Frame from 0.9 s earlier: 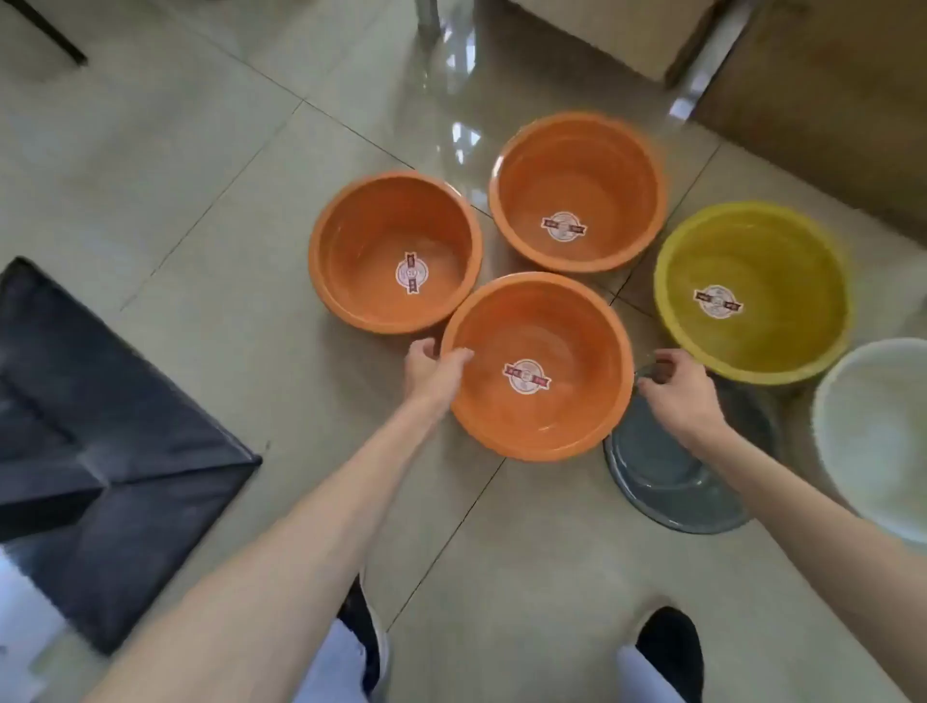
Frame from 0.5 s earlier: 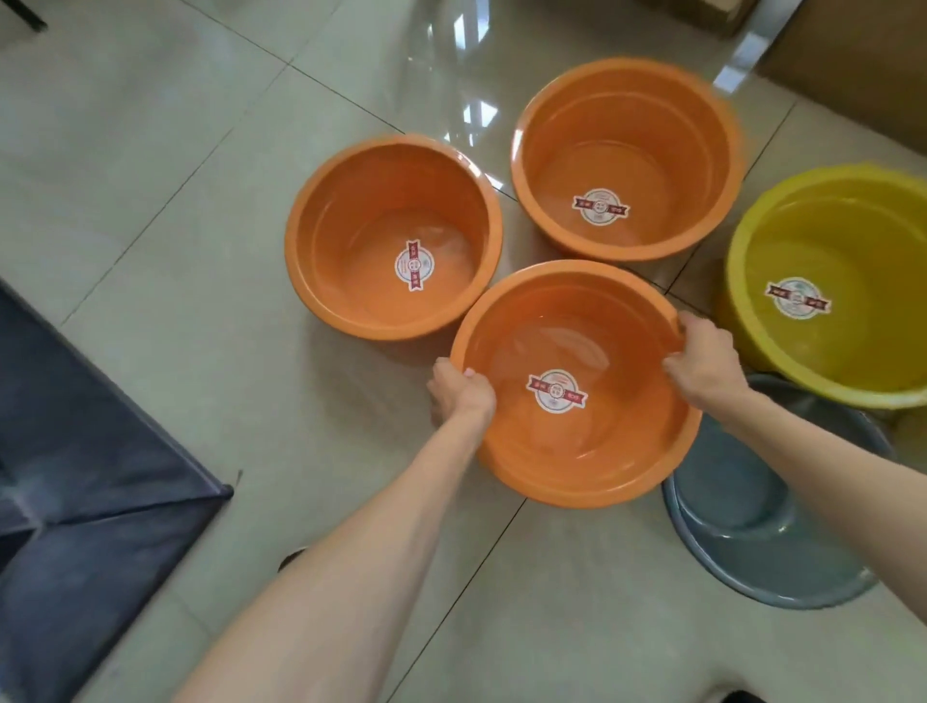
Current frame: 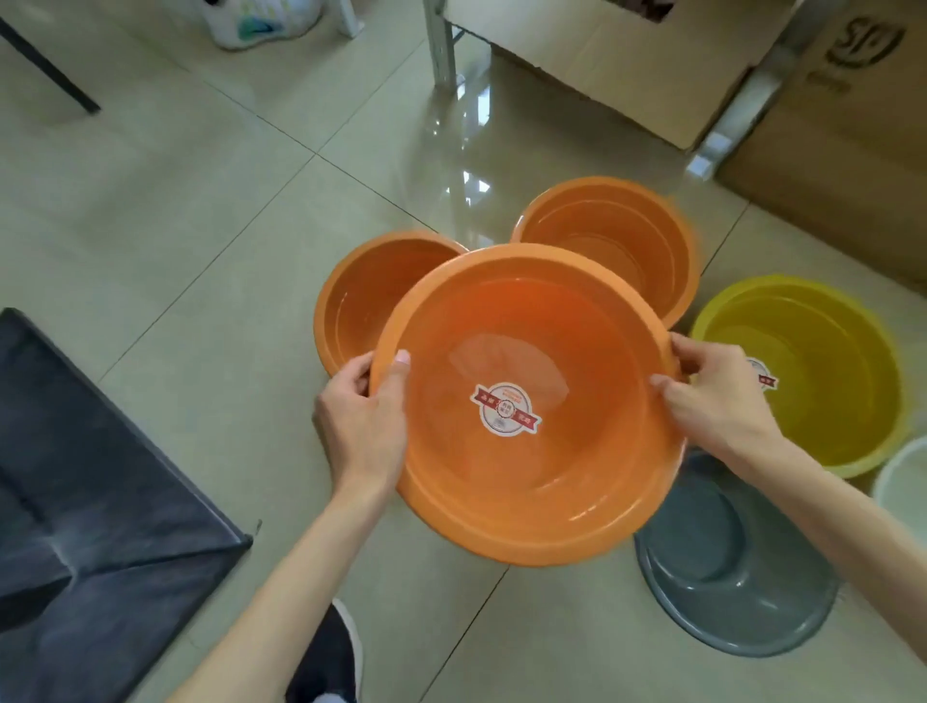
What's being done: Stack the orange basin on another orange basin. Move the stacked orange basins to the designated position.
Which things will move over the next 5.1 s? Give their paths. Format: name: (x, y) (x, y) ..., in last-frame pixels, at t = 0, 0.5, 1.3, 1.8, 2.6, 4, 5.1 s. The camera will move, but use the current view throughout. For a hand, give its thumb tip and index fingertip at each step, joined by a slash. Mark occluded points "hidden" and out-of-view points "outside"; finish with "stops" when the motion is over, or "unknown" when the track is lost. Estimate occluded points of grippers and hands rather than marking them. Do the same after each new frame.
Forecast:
orange plastic basin: (527, 403) (395, 294) (472, 412) (457, 401) (605, 394) (624, 492) (810, 397)
orange plastic basin: (607, 244) (607, 244) (607, 244) (604, 286) hidden hidden hidden
left hand: (401, 348)/(403, 362) (299, 280)/(308, 297) (399, 439)/(366, 404) (383, 440)/(338, 402) (496, 375)/(487, 319) (526, 504)/(491, 423) (728, 391)/(713, 342)
right hand: (657, 377)/(638, 346) (484, 302)/(483, 274) (607, 358)/(606, 322) (627, 389)/(614, 376) (669, 520)/(648, 517) (763, 561)/(757, 524) (908, 464)/(906, 458)

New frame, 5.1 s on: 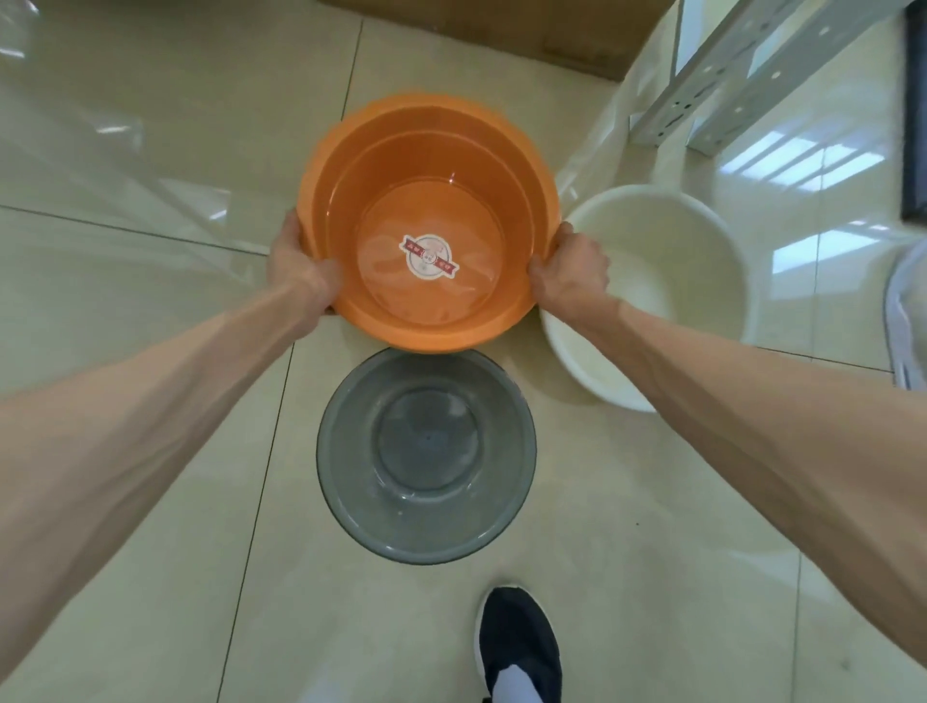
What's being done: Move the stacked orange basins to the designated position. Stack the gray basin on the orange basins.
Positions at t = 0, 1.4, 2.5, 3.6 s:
orange plastic basin: (429, 223) (649, 293) (269, 321) (269, 321)
gray translucent basin: (426, 454) (426, 454) (414, 604) (270, 321)
left hand: (342, 257)/(309, 204) (552, 281)/(534, 230) (334, 620)/(325, 589) (214, 414)/(184, 358)
right hand: (540, 254)/(550, 248) (734, 361)/(729, 348) (489, 523)/(474, 510) (353, 375)/(369, 342)

